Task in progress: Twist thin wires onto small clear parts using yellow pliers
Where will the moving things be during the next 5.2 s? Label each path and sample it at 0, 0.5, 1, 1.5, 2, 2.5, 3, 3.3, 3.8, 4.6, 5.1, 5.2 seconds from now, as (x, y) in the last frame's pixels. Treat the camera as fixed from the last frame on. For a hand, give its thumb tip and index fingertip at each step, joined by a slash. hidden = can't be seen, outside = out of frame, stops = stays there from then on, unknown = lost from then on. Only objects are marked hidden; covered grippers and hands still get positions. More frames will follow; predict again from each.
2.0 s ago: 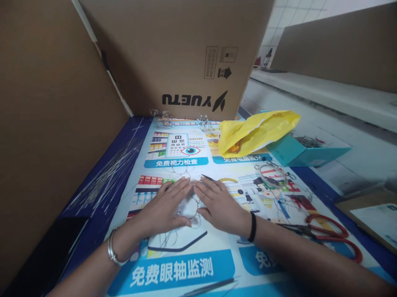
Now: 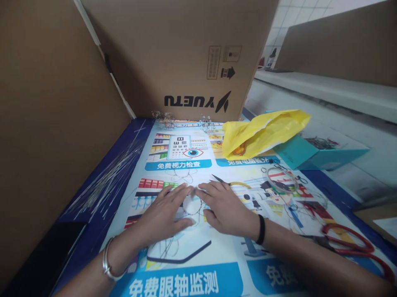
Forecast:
flower-shaped wire ring frame: (192, 204) (193, 204) (192, 203) (193, 204) (192, 202) (190, 187) (188, 194) (189, 186) (185, 183) stops
thin bent wire loop piece: (165, 248) (165, 248) (165, 248) (165, 248) (165, 248) (165, 248) (165, 248) (165, 248) (165, 248) (164, 244) (173, 232) (173, 231)
left hand: (192, 221)/(194, 188) (191, 222)/(195, 190) (174, 193)/(182, 184) (188, 211)/(191, 196) (186, 215)/(191, 199) (181, 196)/(187, 185) (180, 204)/(183, 185) (173, 190)/(177, 182) (158, 212)/(159, 219) (155, 228)/(156, 232) stops
right hand: (207, 211)/(195, 192) (204, 211)/(195, 188) (214, 196)/(201, 187) (207, 202)/(199, 195) (207, 203)/(198, 198) (201, 189)/(194, 182) (200, 198)/(194, 189) (212, 185)/(206, 183) (205, 201)/(198, 198) (195, 205)/(189, 204) (200, 209)/(193, 208) (200, 211)/(192, 209)

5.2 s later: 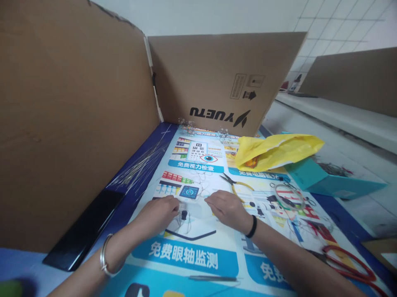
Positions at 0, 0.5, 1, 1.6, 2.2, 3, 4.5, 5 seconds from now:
yellow-handled pliers: (233, 183) (233, 183) (233, 183) (233, 183) (233, 183) (233, 183) (219, 204) (214, 205)
thin bent wire loop piece: (187, 215) (189, 214) (190, 213) (194, 220) (194, 222) (198, 217) (192, 212) (192, 216)
left hand: (175, 210)/(176, 214) (179, 211)/(180, 216) (178, 208)/(179, 212) (191, 216)/(192, 221) (193, 214)/(195, 219) (196, 206)/(198, 214) (189, 190)/(189, 198) (192, 192)/(192, 201)
right hand: (211, 205)/(205, 203) (210, 207)/(204, 205) (208, 197)/(203, 196) (199, 221)/(198, 222) (199, 221)/(199, 227) (222, 194)/(226, 176) (212, 203)/(209, 200) (215, 204)/(210, 198)

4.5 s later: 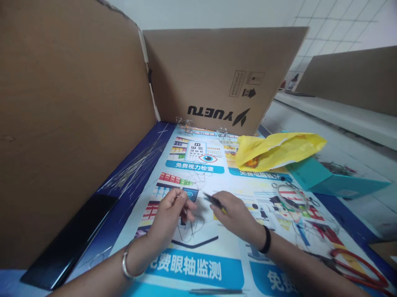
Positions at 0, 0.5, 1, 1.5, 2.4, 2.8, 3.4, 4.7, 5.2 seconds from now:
yellow-handled pliers: (221, 206) (215, 208) (214, 211) (214, 212) (215, 213) (215, 210) (209, 220) (209, 227) (214, 221)
thin bent wire loop piece: (192, 217) (192, 221) (190, 224) (190, 226) (194, 222) (194, 219) (195, 226) (199, 233) (196, 229)
left hand: (188, 192)/(188, 201) (192, 194)/(192, 204) (194, 196)/(194, 206) (195, 197)/(197, 208) (195, 204)/(197, 211) (194, 197)/(193, 207) (200, 203)/(195, 215) (197, 222)/(196, 226) (197, 213)/(198, 216)
right hand: (213, 206)/(210, 202) (216, 207)/(211, 201) (216, 210)/(210, 204) (217, 209)/(210, 205) (211, 220)/(213, 215) (215, 211)/(210, 203) (214, 218)/(205, 212) (207, 231)/(212, 230) (213, 229)/(215, 221)

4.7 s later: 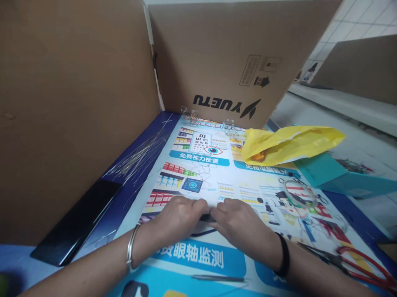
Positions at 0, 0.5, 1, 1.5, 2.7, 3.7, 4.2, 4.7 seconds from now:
yellow-handled pliers: (212, 218) (218, 212) (240, 200) (224, 203) (228, 196) (225, 202) (221, 200) (219, 205)
thin bent wire loop piece: (202, 223) (199, 219) (197, 214) (197, 214) (204, 215) (207, 214) (200, 205) (199, 213)
left hand: (200, 212)/(200, 216) (201, 203)/(201, 206) (192, 203)/(190, 204) (185, 206)/(187, 208) (193, 207)/(198, 208) (209, 206)/(205, 217) (195, 185)/(194, 193) (198, 188)/(199, 193)
right hand: (210, 222)/(215, 221) (217, 219)/(219, 212) (241, 201)/(246, 204) (220, 209)/(227, 207) (219, 196)/(221, 198) (215, 206)/(211, 207) (221, 199)/(218, 192) (223, 201)/(215, 196)

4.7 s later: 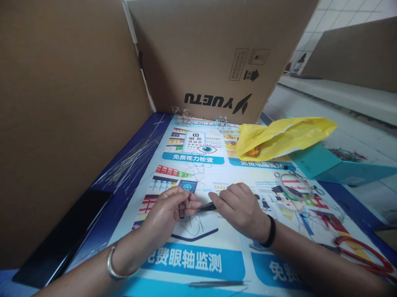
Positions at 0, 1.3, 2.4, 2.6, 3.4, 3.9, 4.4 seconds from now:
yellow-handled pliers: (214, 206) (216, 213) (216, 205) (215, 206) (204, 212) stops
left hand: (191, 191)/(191, 196) (193, 196)/(198, 203) (191, 189)/(192, 192) (187, 185)/(188, 190) (192, 195)/(192, 201) (194, 197)/(193, 203) (193, 197)/(194, 204)
right hand: (218, 202)/(210, 197) (211, 221)/(216, 218) (211, 209)/(212, 205) (216, 205)/(212, 198) (211, 211)/(202, 202) stops

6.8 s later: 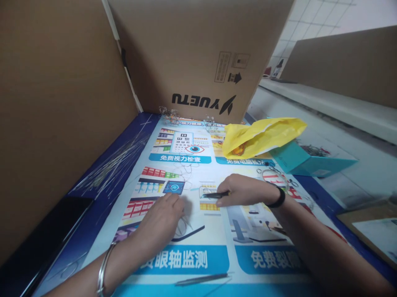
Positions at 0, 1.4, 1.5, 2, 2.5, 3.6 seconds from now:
yellow-handled pliers: (219, 196) (203, 200) (207, 204) (203, 201) (202, 202) (203, 208)
thin bent wire loop piece: (185, 216) (179, 210) (178, 209) (178, 218) stops
left hand: (177, 210)/(182, 214) (166, 182)/(168, 188) (167, 182)/(170, 190) (175, 189)/(178, 199) (178, 191)/(180, 201) (179, 199)/(183, 207)
right hand: (217, 204)/(227, 204) (192, 209)/(191, 206) (189, 216)/(191, 210) (206, 194)/(209, 194) (203, 196)/(209, 197) (203, 208)/(209, 207)

